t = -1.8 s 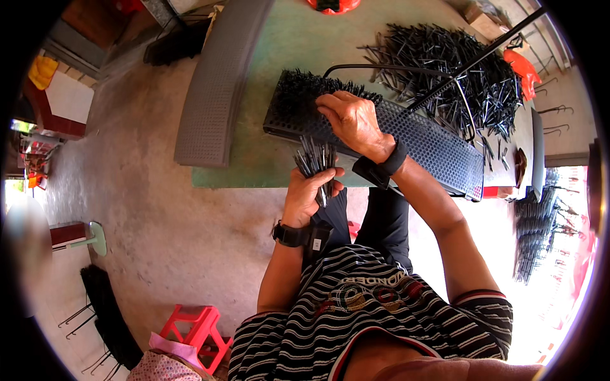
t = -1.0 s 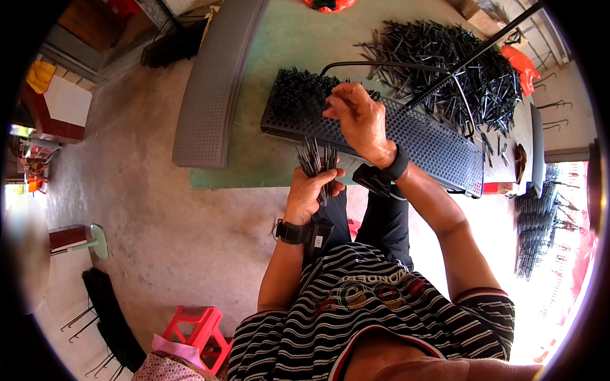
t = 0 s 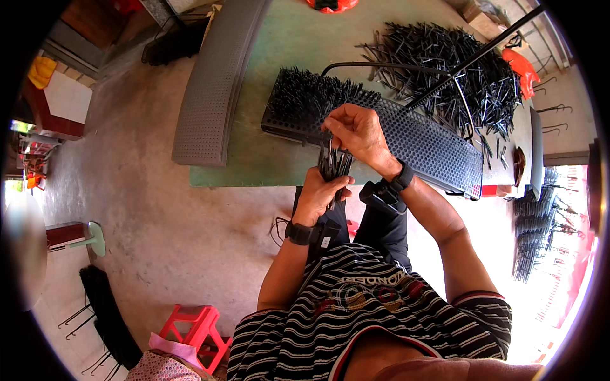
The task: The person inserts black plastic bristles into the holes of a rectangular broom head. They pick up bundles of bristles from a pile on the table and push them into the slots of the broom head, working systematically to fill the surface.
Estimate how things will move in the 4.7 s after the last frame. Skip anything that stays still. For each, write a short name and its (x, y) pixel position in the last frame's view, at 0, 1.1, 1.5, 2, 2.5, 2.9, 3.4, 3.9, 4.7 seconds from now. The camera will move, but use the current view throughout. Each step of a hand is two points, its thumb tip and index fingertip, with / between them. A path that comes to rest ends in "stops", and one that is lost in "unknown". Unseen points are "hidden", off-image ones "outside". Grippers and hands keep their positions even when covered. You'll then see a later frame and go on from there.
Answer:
bundle of black plastic bristles: (334, 163) (312, 167) (311, 168) (300, 170) (298, 170) (315, 162) (310, 164) (325, 160) (352, 153)
single black plastic bristle: hidden hidden hidden hidden hidden (340, 130) (330, 109) hidden hidden
left hand: (348, 176)/(347, 174) (326, 172)/(329, 165) (326, 174)/(325, 168) (319, 176)/(315, 170) (320, 173)/(315, 167) (335, 166)/(331, 158) (328, 165)/(326, 158) (342, 179)/(340, 174) (339, 163)/(350, 159)
right hand: (327, 123)/(328, 124) (351, 94)/(349, 91) (352, 104)/(350, 100) (325, 111)/(322, 100) (321, 121)/(320, 112) (347, 110)/(351, 107) (331, 103)/(342, 96) (335, 179)/(307, 163) (348, 186)/(348, 182)

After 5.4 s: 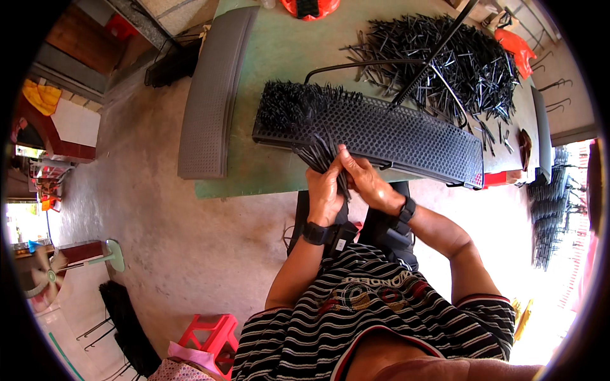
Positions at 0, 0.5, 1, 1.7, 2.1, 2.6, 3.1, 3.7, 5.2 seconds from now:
bundle of black plastic bristles: (322, 157) (319, 160) (313, 161) (310, 161) (312, 160) (310, 160) (312, 160) (309, 162) (313, 167)
single black plastic bristle: hidden hidden hidden (332, 156) (343, 91) hidden hidden hidden hidden
left hand: (343, 153)/(343, 150) (341, 163)/(338, 159) (331, 161)/(329, 157) (332, 159)/(330, 155) (333, 161)/(330, 154) (332, 159)/(327, 153) (333, 162)/(327, 150) (330, 162)/(326, 155) (333, 167)/(329, 161)
right hand: (348, 152)/(334, 169) (339, 126)/(337, 133) (342, 90)/(345, 80) (330, 129)/(337, 128) (349, 84)/(353, 75) (333, 103)/(340, 102) (352, 86)/(355, 75) (335, 103)/(342, 100) (334, 102)/(334, 103)

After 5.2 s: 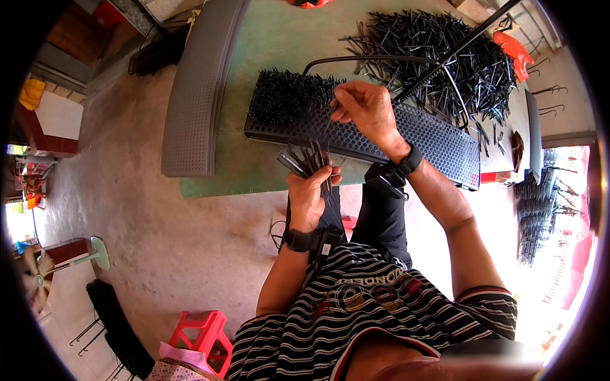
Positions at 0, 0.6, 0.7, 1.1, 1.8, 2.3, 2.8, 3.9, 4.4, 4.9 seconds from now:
bundle of black plastic bristles: (309, 165) (300, 164) (300, 163) (304, 164) (296, 167) (300, 165) (296, 167) (293, 170) (297, 171) (291, 170)
left hand: (330, 166)/(326, 158) (319, 165)/(315, 156) (319, 164)/(314, 154) (324, 163)/(320, 152) (317, 164)/(312, 157) (318, 162)/(315, 156) (316, 161)/(312, 156) (314, 166)/(313, 160) (319, 168)/(318, 161) (312, 166)/(311, 160)
right hand: (337, 96)/(335, 98) (322, 101)/(324, 98) (321, 114)/(326, 110) (331, 127)/(330, 131) (320, 107)/(318, 99) (325, 115)/(330, 113) (314, 106)/(322, 97) (303, 125)/(309, 115) (320, 100)/(322, 97) (301, 118)/(304, 111)

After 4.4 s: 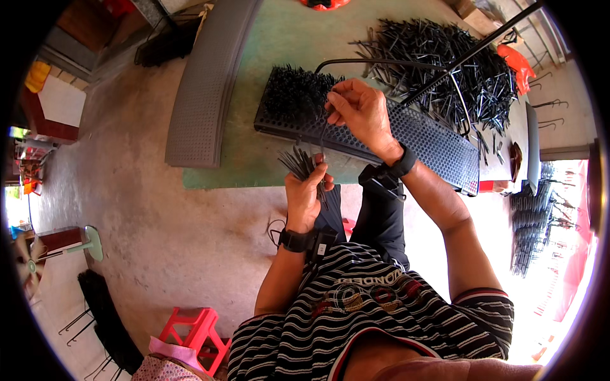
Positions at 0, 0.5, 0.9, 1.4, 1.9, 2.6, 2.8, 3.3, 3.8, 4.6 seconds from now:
bundle of black plastic bristles: (303, 167) (297, 166) (301, 163) (293, 164) (295, 163) (343, 151) (345, 151) (332, 158) (337, 152) (322, 147)
left hand: (325, 165)/(324, 159) (319, 162)/(318, 157) (322, 160)/(318, 153) (312, 164)/(311, 154) (318, 159)/(315, 153) (360, 157)/(361, 156) (361, 155)/(363, 152) (349, 160)/(351, 157) (360, 155)/(356, 149) (342, 150)/(340, 143)
right hand: (331, 98)/(333, 96) (312, 115)/(315, 108) (323, 126)/(326, 123) (313, 111)/(316, 98) (320, 132)/(325, 127) (357, 142)/(355, 142) (362, 130)/(360, 133) (381, 140)/(379, 132) (360, 142)/(366, 144) (369, 83)/(374, 75)

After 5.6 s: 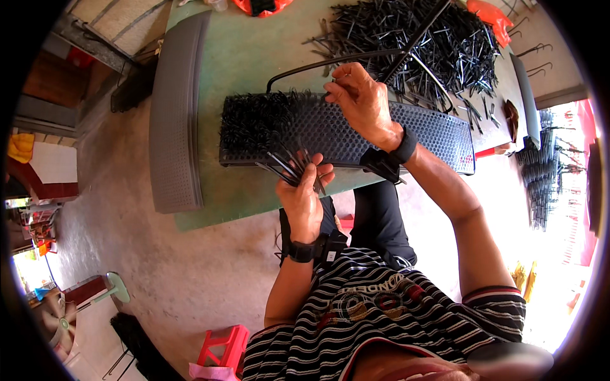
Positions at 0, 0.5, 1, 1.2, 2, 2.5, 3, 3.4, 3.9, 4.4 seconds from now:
bundle of black plastic bristles: (295, 170) (295, 171) (305, 168) (306, 169) (318, 165) (314, 169) (319, 169) (316, 169) (312, 169) (305, 162)
single black plastic bristle: hidden hidden (346, 106) (348, 91) hidden hidden hidden hidden hidden hidden
left hand: (313, 164)/(310, 156) (311, 167)/(308, 161) (322, 162)/(318, 153) (323, 165)/(320, 155) (336, 163)/(333, 157) (326, 163)/(325, 153) (328, 165)/(329, 159) (325, 164)/(326, 156) (320, 164)/(322, 156) (319, 158)/(321, 152)
right hand: (331, 87)/(338, 78) (318, 102)/(321, 99) (354, 92)/(357, 83) (354, 82)/(359, 75) (331, 135)/(335, 138) (361, 86)/(365, 78) (351, 81)/(353, 76) (352, 84)/(356, 78) (349, 109)/(343, 98) (352, 168)/(339, 154)

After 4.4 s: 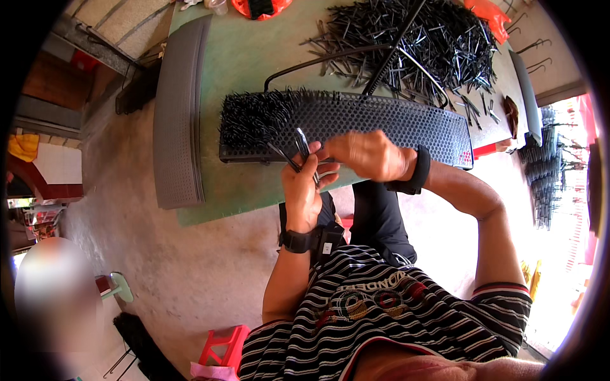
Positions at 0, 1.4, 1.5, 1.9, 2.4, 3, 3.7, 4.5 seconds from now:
bundle of black plastic bristles: (301, 157) (299, 158) (299, 158) (301, 164) (303, 166) (303, 167) (299, 157) (331, 152)
single black plastic bristle: hidden (327, 129) (329, 104) hidden hidden hidden hidden hidden
left hand: (315, 153)/(317, 147) (310, 158)/(314, 150) (309, 160)/(312, 151) (302, 159)/(310, 151) (302, 159)/(309, 148) (298, 159)/(306, 148) (303, 157)/(307, 151) (326, 157)/(332, 155)
right hand: (346, 161)/(332, 146) (330, 107)/(329, 103) (332, 99)/(331, 92) (314, 91)/(313, 82) (314, 94)/(314, 88) (311, 93)/(310, 88) (331, 183)/(311, 175) (337, 130)/(335, 131)

